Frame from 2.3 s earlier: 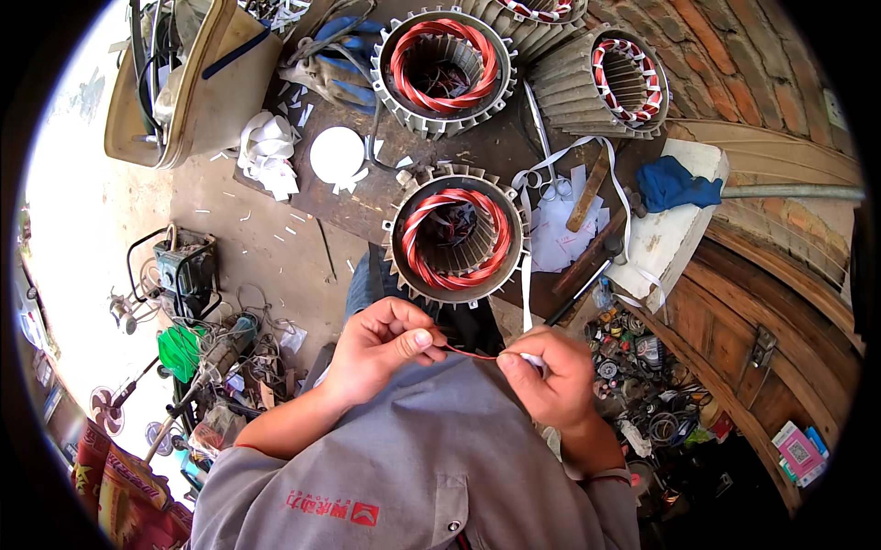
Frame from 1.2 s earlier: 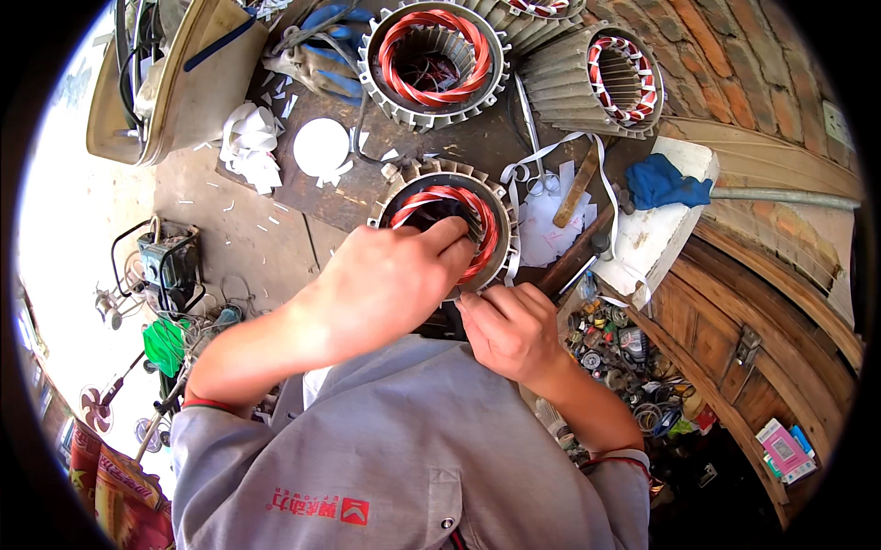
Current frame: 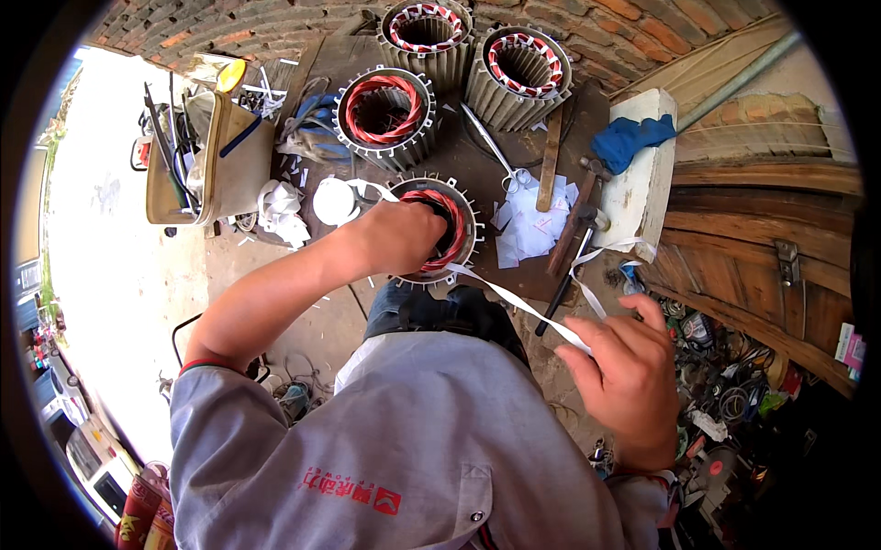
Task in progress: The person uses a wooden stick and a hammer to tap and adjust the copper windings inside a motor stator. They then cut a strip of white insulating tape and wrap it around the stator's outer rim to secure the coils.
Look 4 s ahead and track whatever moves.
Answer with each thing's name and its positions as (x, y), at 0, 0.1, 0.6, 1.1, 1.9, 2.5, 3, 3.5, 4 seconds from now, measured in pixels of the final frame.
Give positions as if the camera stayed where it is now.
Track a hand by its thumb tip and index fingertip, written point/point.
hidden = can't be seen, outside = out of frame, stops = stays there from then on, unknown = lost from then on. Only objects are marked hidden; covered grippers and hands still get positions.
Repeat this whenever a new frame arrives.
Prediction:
white binding tape strip: (512, 297) (518, 302) (547, 291) (409, 211) (472, 216) (422, 218) (398, 199) (395, 199) (500, 232)
left hand: (424, 245)/(422, 238) (424, 239)/(417, 234) (413, 251)/(422, 241) (339, 122)/(344, 100) (476, 179)/(487, 173) (379, 171)/(387, 140) (459, 251)/(461, 248) (448, 256)/(448, 254) (444, 250)/(431, 259)
right hand: (570, 348)/(578, 321) (591, 358)/(602, 331) (624, 407)/(635, 391) (522, 352)/(527, 349) (468, 244)/(464, 242) (479, 238)/(471, 238) (492, 237)/(480, 237) (444, 254)/(443, 231) (553, 214)/(547, 199)

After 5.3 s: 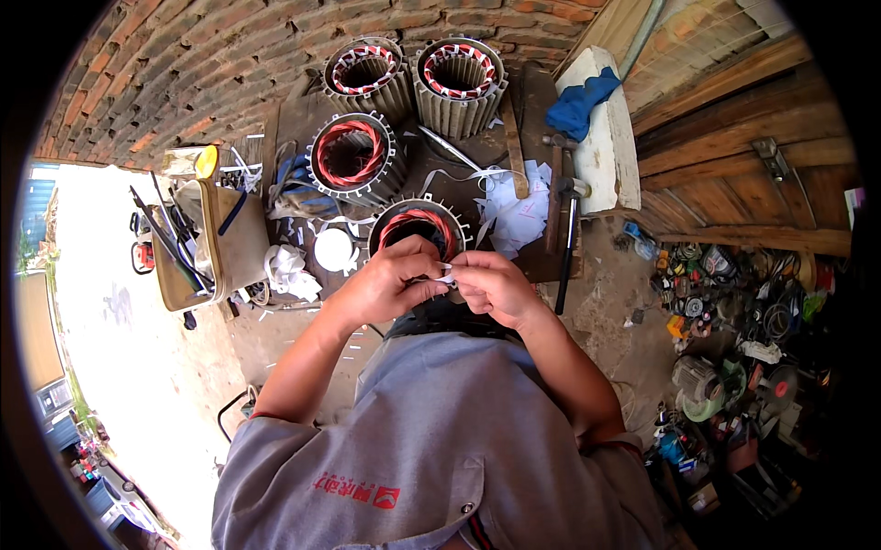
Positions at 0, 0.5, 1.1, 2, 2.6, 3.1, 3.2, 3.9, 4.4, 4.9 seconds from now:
white binding tape strip: (446, 272) (441, 270) (446, 273) (473, 269) (468, 281) (425, 232) (426, 231) (425, 235) (421, 246) (418, 233)
left hand: (443, 296)/(438, 276) (446, 240)/(435, 247) (403, 263)/(398, 256) (422, 281)/(417, 274) (439, 272)/(437, 259) (441, 267)/(441, 263) (441, 267)/(441, 263) (429, 263)/(429, 258) (426, 269)/(420, 263) (433, 277)/(424, 281)
right hand: (454, 269)/(451, 278) (450, 270)/(449, 260) (483, 288)/(492, 291) (475, 279)/(483, 299) (490, 271)/(490, 280) (470, 248)/(463, 225) (464, 256)/(457, 245) (457, 261)/(453, 245) (465, 278)/(473, 276) (455, 269)/(458, 279)

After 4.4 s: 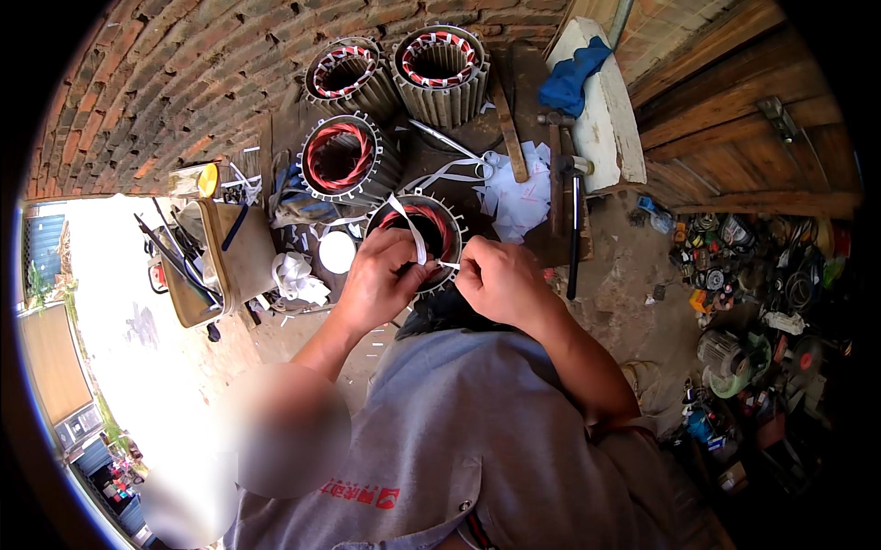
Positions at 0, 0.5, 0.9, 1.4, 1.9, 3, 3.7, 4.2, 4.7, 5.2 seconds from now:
white binding tape strip: (417, 241) (412, 229) (413, 227) (420, 231) (416, 244) (454, 231) (452, 228) (453, 226) (452, 223) (407, 258)
flat wooden stick: (508, 129) (508, 129) (508, 129) (508, 129) (505, 117) (403, 185) (393, 242) (418, 260) (504, 152) (541, 135)
left hand: (424, 264)/(418, 258) (430, 272)/(422, 277) (414, 272)/(412, 268) (424, 252)/(434, 244) (445, 277)/(443, 268) (495, 289)/(483, 282) (492, 284)/(481, 281) (492, 282)/(479, 282) (479, 278)/(470, 278) (425, 298)/(424, 290)
right hand: (466, 270)/(474, 266) (453, 262)/(457, 272) (451, 278)/(459, 271) (447, 260)/(449, 261) (507, 130)/(522, 116) (415, 132)/(452, 203) (399, 251)/(460, 267) (418, 279)/(474, 273) (494, 113)/(534, 175) (537, 145)/(534, 144)

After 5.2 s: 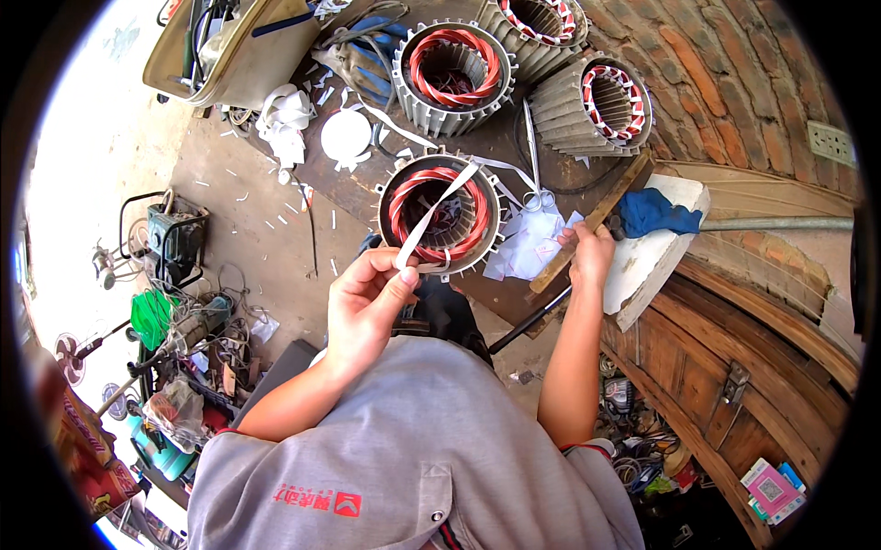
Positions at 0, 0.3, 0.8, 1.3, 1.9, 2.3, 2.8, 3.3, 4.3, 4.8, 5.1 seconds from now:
white binding tape strip: (427, 223) (429, 223) (427, 228) (452, 230) (492, 269) (452, 281) (488, 298) (503, 376) (395, 309) (397, 329) (407, 300)
left hand: (411, 275)/(414, 265) (407, 279)/(414, 267) (423, 287)/(427, 259) (418, 299)/(429, 257) (387, 264)/(358, 214) (414, 259)/(368, 192) (403, 290)/(414, 252) (453, 101)/(473, 158) (421, 340)/(433, 340) (385, 305)/(387, 312) (382, 286)/(383, 302)
right hand: (580, 221)/(578, 216) (523, 267)/(530, 253) (440, 288)/(441, 267) (442, 268)/(432, 273) (526, 210)/(503, 208) (514, 225)/(484, 246) (597, 334)/(561, 339) outside (406, 376)/(427, 360) (409, 350)/(415, 347) (419, 336)/(426, 333)

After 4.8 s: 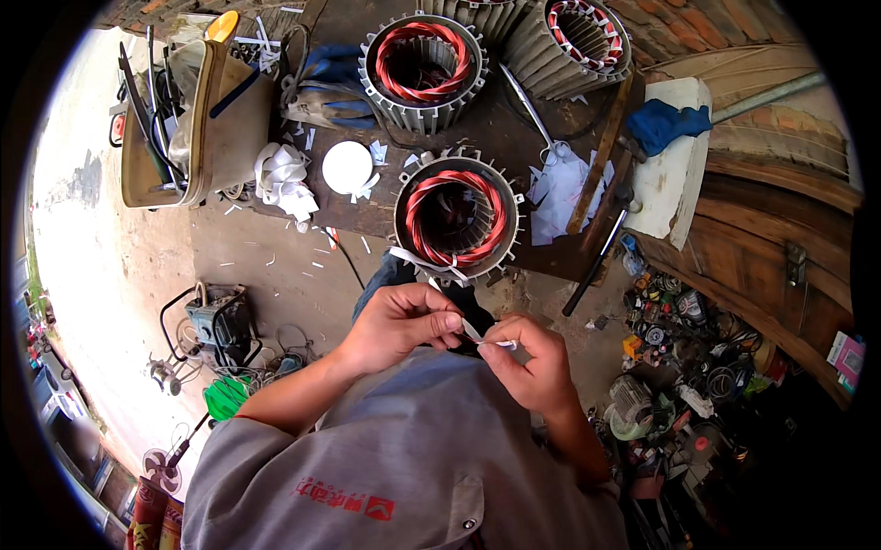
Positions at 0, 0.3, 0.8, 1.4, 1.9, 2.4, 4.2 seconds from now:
white binding tape strip: (471, 330) (471, 301) (502, 288) (494, 283) (507, 312) (647, 405) (625, 368)
thin copper wire needle: (471, 340) (474, 330) (455, 329) hidden hidden (491, 497) hidden
left hand: (452, 313)/(455, 318) (442, 296)/(448, 310) (434, 301)/(444, 313) (453, 250)/(468, 229) (399, 158)/(391, 163) (455, 504)/(457, 494) (448, 221)/(441, 209)
right hand: (489, 346)/(494, 341) (494, 331)/(500, 326) (526, 257)/(530, 268) (494, 281)/(492, 274) (556, 424)/(518, 370) unknown

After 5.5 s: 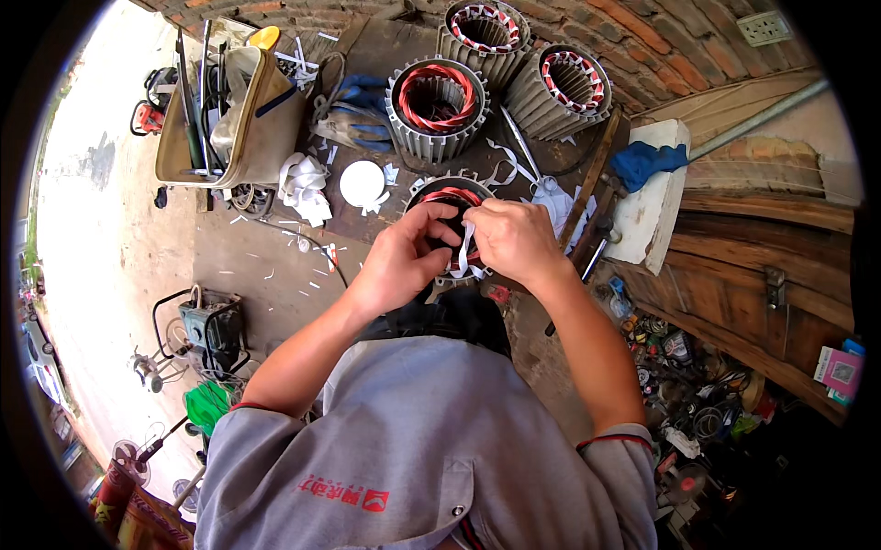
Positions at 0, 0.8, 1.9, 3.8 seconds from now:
white binding tape strip: (467, 247) (469, 273) (465, 273) (456, 289)
left hand: (448, 253)/(451, 225) (470, 314)/(480, 307) (462, 300)/(472, 288) (442, 274)/(458, 268)
right hand: (475, 229)/(472, 225) (479, 281)/(474, 292) (480, 293)/(479, 310) (474, 278)/(482, 271)

